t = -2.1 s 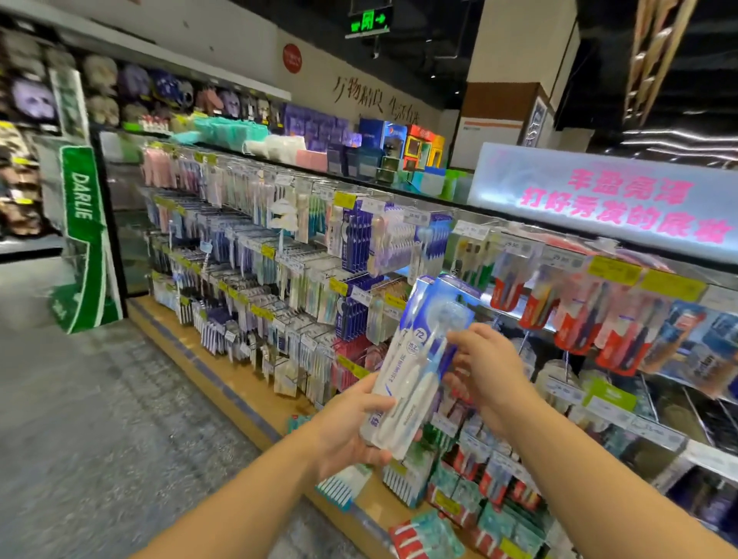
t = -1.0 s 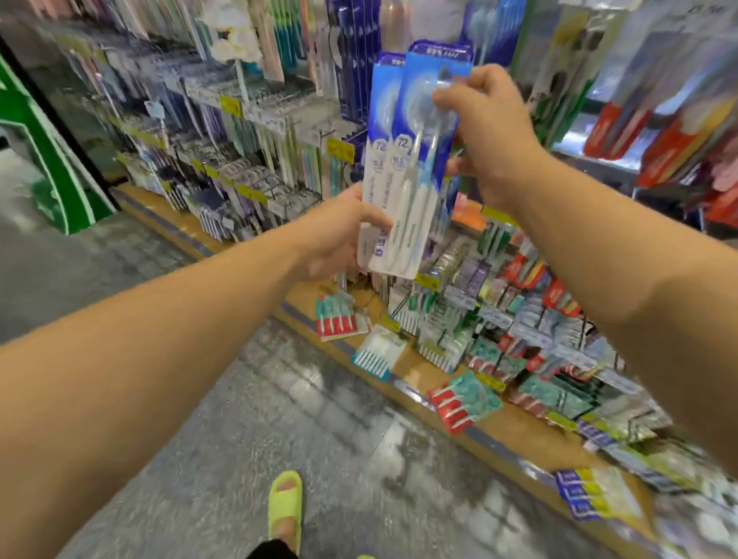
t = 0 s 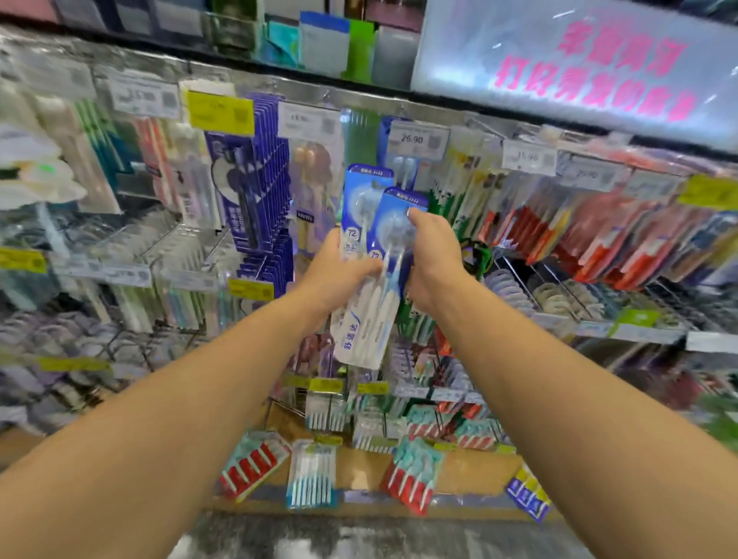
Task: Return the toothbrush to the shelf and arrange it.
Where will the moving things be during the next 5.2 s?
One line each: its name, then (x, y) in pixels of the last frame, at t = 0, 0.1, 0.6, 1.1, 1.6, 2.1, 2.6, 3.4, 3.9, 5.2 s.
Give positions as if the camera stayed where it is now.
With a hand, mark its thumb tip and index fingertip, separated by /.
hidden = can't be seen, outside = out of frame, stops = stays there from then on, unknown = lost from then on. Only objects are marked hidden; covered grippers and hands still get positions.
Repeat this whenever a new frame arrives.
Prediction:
blue and white toothbrush pack: (382, 277) (385, 272) (399, 235) (395, 212) (400, 207) (400, 200) (395, 197) hidden hidden hidden
blue and white toothbrush pack: (357, 244) (356, 238) (363, 218) (362, 210) (363, 199) (361, 195) (357, 212) (377, 237) (389, 214) (396, 199)
left hand: (387, 263)/(371, 240) (385, 256)/(367, 239) (373, 221)/(366, 210) (378, 226)/(359, 204) (384, 213)/(358, 194) (386, 207)/(358, 194) (357, 207)/(363, 205) (376, 237)/(386, 237) (377, 245)/(380, 240) (377, 215)/(375, 215)
right hand: (396, 213)/(396, 221) (401, 210)/(403, 220) (406, 180)/(410, 182) (407, 163)/(409, 149) (416, 158)/(415, 146) (414, 162)/(418, 148) (420, 164)/(418, 157) (393, 181)/(391, 183) (410, 171)/(413, 158) (415, 165)/(416, 162)

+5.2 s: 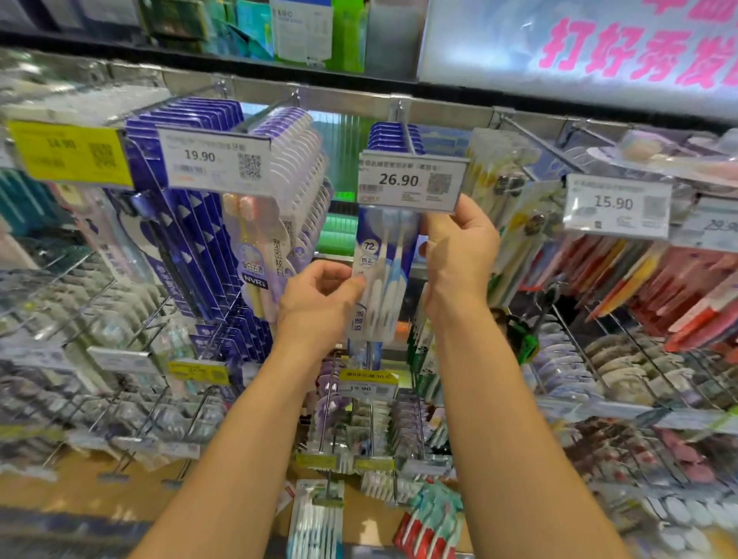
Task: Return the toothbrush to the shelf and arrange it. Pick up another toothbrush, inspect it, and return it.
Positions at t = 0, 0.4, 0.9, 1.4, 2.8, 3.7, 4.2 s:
left hand: (362, 274)/(357, 276) (355, 271)/(342, 263) (382, 366)/(381, 376) outside outside outside outside
right hand: (417, 201)/(417, 197) (438, 234)/(446, 251) (460, 362)/(471, 380) unknown

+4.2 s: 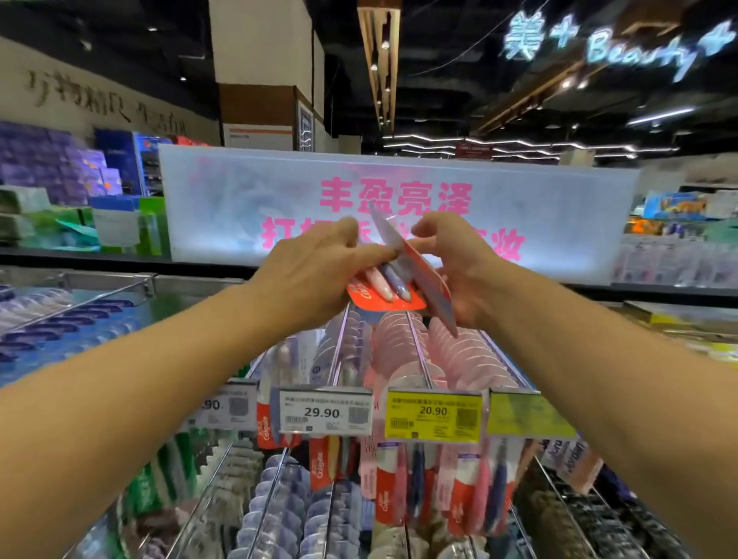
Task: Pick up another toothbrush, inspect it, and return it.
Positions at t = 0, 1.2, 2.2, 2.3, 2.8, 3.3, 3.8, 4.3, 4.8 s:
red and white Colgate toothbrush pack: (378, 280) (379, 197) hidden hidden hidden hidden hidden hidden hidden
red and white Colgate toothbrush pack: (415, 267) (425, 208) (705, 227) (715, 232) (702, 217) (734, 199) outside outside outside
yellow twin toothbrush pack: hidden outside outside outside (700, 354) outside outside outside outside
left hand: (362, 274)/(398, 239) (437, 266)/(419, 239) outside/(728, 273) outside/(733, 275) (726, 260)/(716, 261) outside outside outside outside
right hand: (407, 234)/(394, 250) (410, 195)/(421, 189) outside outside outside/(696, 327) outside outside outside outside

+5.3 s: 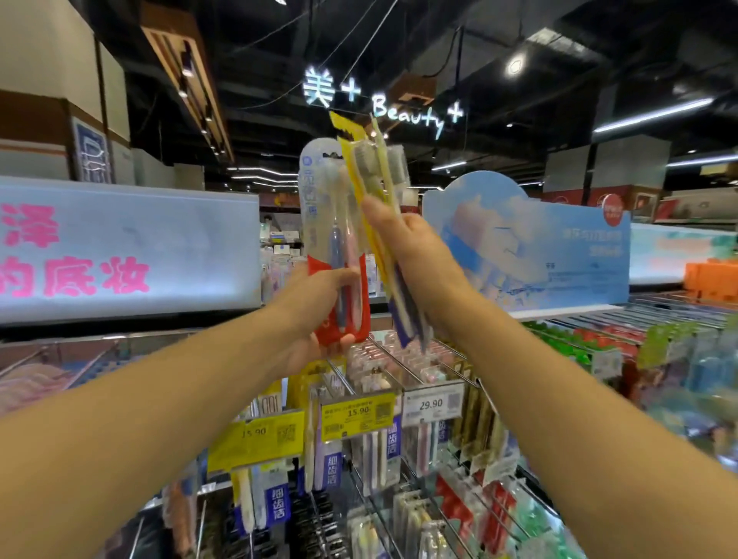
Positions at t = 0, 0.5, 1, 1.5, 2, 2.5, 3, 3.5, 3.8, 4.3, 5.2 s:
red and white Colgate toothbrush pack: (336, 242) (311, 359) hidden hidden hidden (266, 308) (264, 280) (236, 276) (198, 274) (150, 293) hidden
yellow twin toothbrush pack: (383, 231) (336, 272) (269, 384) outside outside (220, 337) (215, 279) (184, 288) (143, 298) (77, 332) hidden
yellow twin toothbrush pack: (402, 231) (326, 292) (37, 525) hidden hidden (76, 364) (147, 280) (72, 288) outside outside hidden
gold toothbrush multipack: hidden hidden hidden hidden hidden hidden (312, 339) (301, 348) (289, 348) (249, 274) hidden
left hand: (362, 271)/(352, 269) (315, 273)/(375, 304) (234, 396)/(335, 396) unknown
right hand: (357, 205)/(363, 225) (324, 251)/(340, 237) (213, 357)/(268, 327) unknown

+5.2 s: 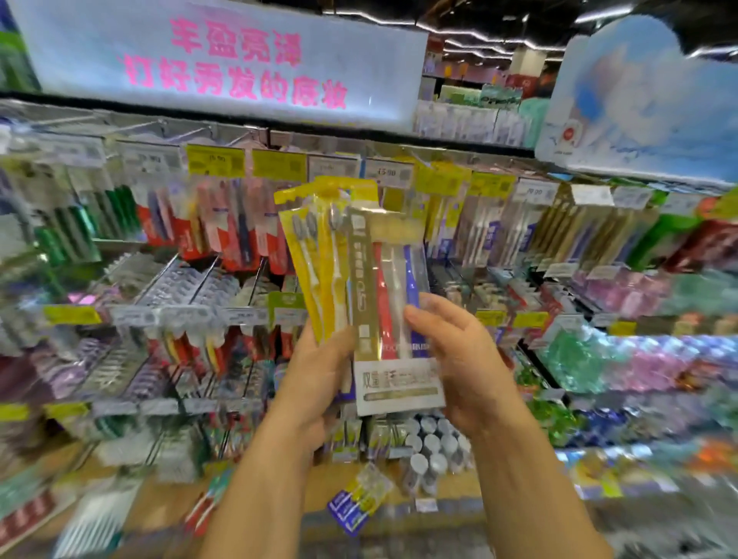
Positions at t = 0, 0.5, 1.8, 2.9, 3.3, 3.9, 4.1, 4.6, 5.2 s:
yellow twin toothbrush pack: (341, 282) (458, 356) outside outside outside (654, 314) (641, 312) (639, 293) (627, 282)
yellow twin toothbrush pack: (309, 277) (432, 347) hidden hidden hidden (631, 304) (612, 302) (618, 287) (610, 276)
gold toothbrush multipack: (394, 311) (500, 389) outside outside outside (682, 316) (661, 312) (636, 285) (610, 272)
left hand: (365, 318)/(369, 297) (509, 429)/(432, 332) outside outside unknown
right hand: (400, 312)/(388, 304) (541, 408)/(506, 368) outside outside outside (721, 307)/(703, 299) (687, 305)/(678, 297) (655, 261)/(648, 260) (631, 239)/(619, 230)

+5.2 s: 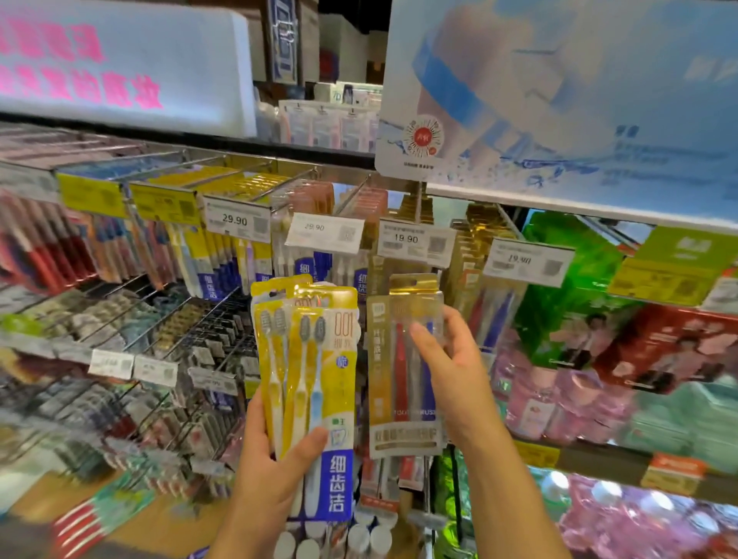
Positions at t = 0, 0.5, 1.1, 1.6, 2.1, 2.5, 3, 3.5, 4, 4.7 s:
yellow twin toothbrush pack: (322, 403) (289, 377) (295, 366) (297, 362) (306, 363) (301, 360) (279, 379) (242, 394) (206, 416) outside
yellow twin toothbrush pack: (273, 386) (243, 357) (255, 348) (257, 347) (262, 344) (257, 341) (242, 364) (203, 369) (165, 388) outside
gold toothbrush multipack: (405, 369) (379, 333) (384, 313) (390, 317) (392, 307) stops
left hand: (332, 461)/(298, 381) (285, 404)/(270, 352) (289, 378)/(275, 336) (286, 388)/(280, 331) (296, 374)/(279, 328) (290, 372)/(278, 334) (273, 394)/(270, 352) (201, 385)/(218, 357) (167, 405)/(183, 373) outside/(21, 552)
right hand: (407, 318)/(415, 298) (381, 290)/(418, 252) (397, 280)/(412, 230) (405, 267)/(415, 234) (410, 271)/(434, 260) (412, 281)/(442, 273) (297, 353)/(286, 364) (258, 374)/(250, 371) (235, 392)/(201, 388) outside/(104, 544)

